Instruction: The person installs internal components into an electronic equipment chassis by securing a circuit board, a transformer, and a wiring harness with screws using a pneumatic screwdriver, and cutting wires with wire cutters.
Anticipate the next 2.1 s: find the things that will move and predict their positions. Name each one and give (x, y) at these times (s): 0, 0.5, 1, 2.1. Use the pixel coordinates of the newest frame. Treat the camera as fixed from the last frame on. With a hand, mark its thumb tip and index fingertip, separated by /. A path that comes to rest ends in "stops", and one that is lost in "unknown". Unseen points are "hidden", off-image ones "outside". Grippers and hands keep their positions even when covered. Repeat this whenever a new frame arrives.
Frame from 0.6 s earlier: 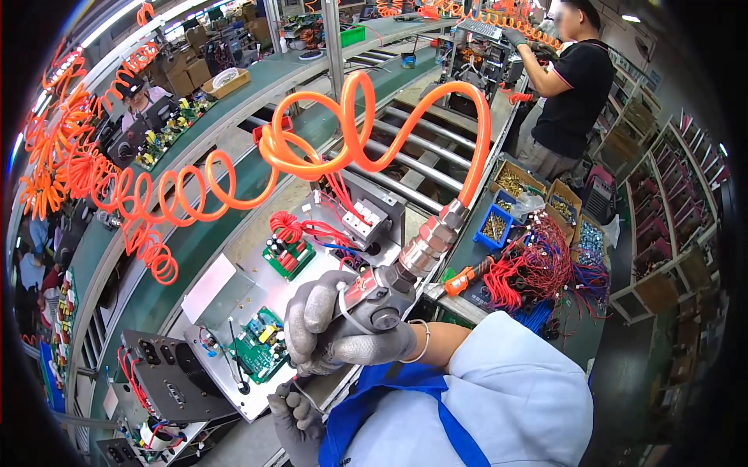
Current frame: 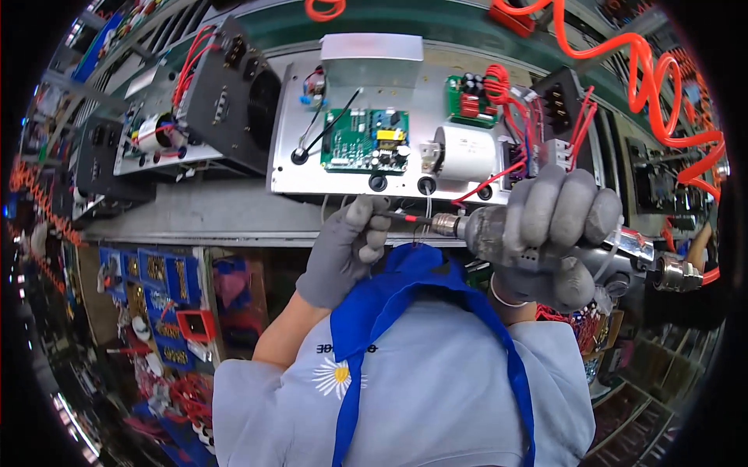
pneumatic screwdriver: (540, 239) (522, 259) (552, 258) (559, 274)
left hand: (358, 198)/(380, 203) (355, 194)/(381, 204) (386, 183)/(411, 192) (420, 169)/(440, 188)
right hand: (569, 280)/(611, 223) (545, 284)/(577, 263) (584, 284)/(613, 248) (579, 318)/(602, 305)

